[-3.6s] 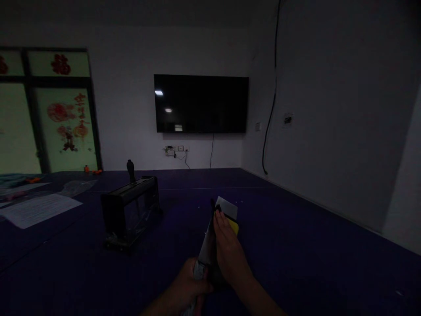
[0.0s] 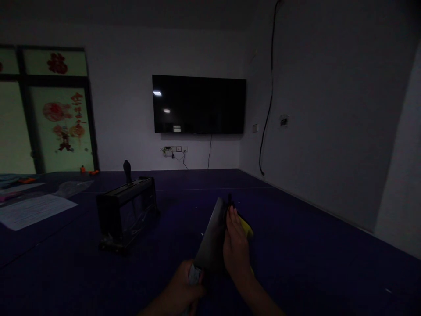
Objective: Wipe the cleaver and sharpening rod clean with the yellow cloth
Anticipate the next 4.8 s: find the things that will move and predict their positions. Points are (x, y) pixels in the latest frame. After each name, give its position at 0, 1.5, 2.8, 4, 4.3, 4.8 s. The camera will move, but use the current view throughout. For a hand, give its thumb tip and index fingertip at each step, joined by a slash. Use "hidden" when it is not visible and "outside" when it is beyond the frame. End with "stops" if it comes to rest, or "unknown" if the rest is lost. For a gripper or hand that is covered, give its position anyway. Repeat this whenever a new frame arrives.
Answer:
steel cleaver: (211, 241) (212, 241) (207, 239) (205, 239) (200, 236) (196, 233)
yellow cloth with dark edge: (241, 233) (243, 233) (237, 238) (227, 242) (229, 243) (231, 244)
left hand: (207, 295)/(202, 281) (206, 294)/(201, 280) (207, 290)/(200, 276) (208, 289)/(201, 278) (204, 278)/(198, 275) (200, 269)/(196, 269)
right hand: (230, 231)/(227, 210) (232, 229)/(230, 209) (224, 235)/(218, 214) (213, 249)/(200, 225) (215, 246)/(204, 222) (217, 247)/(205, 222)

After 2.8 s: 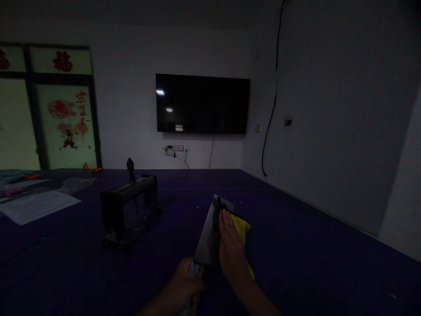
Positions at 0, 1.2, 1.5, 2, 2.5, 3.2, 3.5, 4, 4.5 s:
steel cleaver: (209, 239) (206, 239) (201, 235) (197, 233) (203, 235) (193, 231) (196, 230) (197, 230) (189, 227)
yellow cloth with dark edge: (238, 239) (228, 242) (230, 244) (232, 244) (223, 246) (229, 247) (225, 249) (216, 247) (222, 249)
left hand: (208, 289)/(201, 275) (208, 288)/(202, 277) (204, 277)/(198, 274) (201, 268)/(197, 268) (204, 277)/(202, 272) (198, 264)/(194, 266) (201, 263)/(198, 262) (204, 261)/(202, 261) (196, 257)/(190, 257)
right hand: (226, 236)/(220, 214) (214, 248)/(201, 224) (216, 246)/(205, 222) (218, 246)/(206, 222) (209, 257)/(192, 231) (216, 253)/(202, 226) (210, 258)/(194, 232) (202, 263)/(184, 241) (211, 256)/(194, 232)

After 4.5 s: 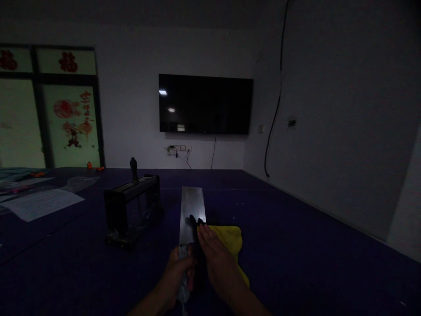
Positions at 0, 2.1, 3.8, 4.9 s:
steel cleaver: (191, 227) (205, 228) (198, 224) hidden
yellow cloth with dark edge: (224, 249) (210, 269) (213, 245) (210, 246)
left hand: (198, 257)/(192, 257) (184, 259)/(188, 251) (212, 264)/(207, 268) unknown
right hand: (213, 257)/(196, 232) (212, 245)/(208, 241) (200, 262)/(191, 245) (191, 267)/(183, 246)

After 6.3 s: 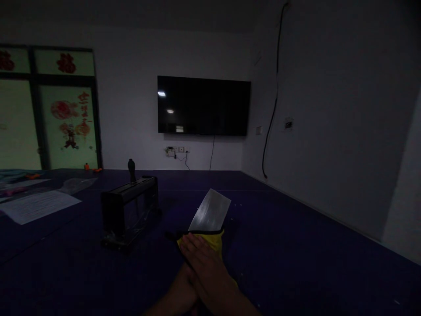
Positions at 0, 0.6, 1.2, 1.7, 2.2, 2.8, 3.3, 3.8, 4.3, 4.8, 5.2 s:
steel cleaver: (204, 225) (193, 225) (204, 224) (211, 226) (211, 225) (206, 228) (214, 227) (201, 227) (205, 228) (216, 229) (205, 224)
yellow cloth with dark edge: (206, 250) (207, 250) (207, 247) (211, 246) (211, 247) (212, 245) (214, 243) (213, 245) (219, 241) stops
left hand: (213, 260)/(211, 232) (205, 261)/(205, 262) (212, 276)/(209, 273) (215, 276)/(214, 266) (213, 284)/(211, 266) (214, 278)/(212, 274) (212, 285)/(210, 272) (214, 278)/(213, 268) (215, 278)/(212, 272) (214, 284)/(219, 272) (210, 278)/(207, 270)
right hand: (192, 270)/(178, 245) (192, 263)/(186, 243) (195, 263)/(184, 239) (193, 261)/(182, 236) (200, 256)/(184, 238) (199, 254)/(192, 232) (197, 253)/(190, 231) (199, 253)/(192, 231) (204, 247)/(202, 224) (200, 248)/(195, 225) unknown

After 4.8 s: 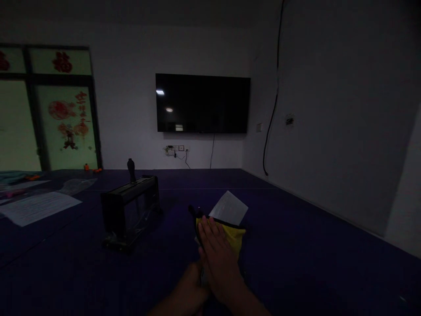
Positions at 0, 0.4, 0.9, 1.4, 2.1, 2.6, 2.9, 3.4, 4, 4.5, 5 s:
steel cleaver: (218, 228) (207, 223) (211, 227) (221, 232) (207, 227) (219, 231) (221, 231) (210, 228) (218, 231) (216, 231) (211, 228)
yellow cloth with dark edge: (223, 241) (222, 240) (221, 239) (229, 238) (227, 238) (232, 230) (234, 237) (228, 239) (236, 231) (231, 237) (233, 237)
left hand: (218, 284)/(223, 271) (213, 277)/(210, 269) (219, 280)/(219, 270) (223, 288)/(224, 278) (216, 282)/(214, 271) (216, 291)/(218, 280) (218, 291)/(224, 278) (218, 284)/(217, 272) (216, 292)/(218, 279) (215, 289)/(218, 273) (219, 286)/(216, 274)

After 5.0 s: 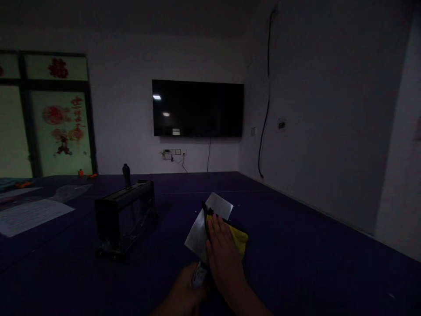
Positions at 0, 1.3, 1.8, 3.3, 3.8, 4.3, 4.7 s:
steel cleaver: (207, 233) (210, 234) (218, 238) (220, 239) (211, 236) (219, 239) (219, 241)
yellow cloth with dark edge: (228, 241) (226, 241) (238, 230) (242, 231) (230, 237) (244, 227) (236, 232)
left hand: (215, 292)/(212, 279) (214, 296)/(212, 284) (209, 301)/(211, 290) (208, 304)/(213, 293) (209, 301)/(209, 286) (206, 305)/(214, 294) (204, 303)/(211, 293)
right hand: (209, 243)/(208, 220) (209, 243)/(205, 221) (223, 231)/(225, 210) (223, 232)/(225, 211) (214, 237)/(213, 217) (229, 226)/(233, 207) (218, 233)/(217, 213)

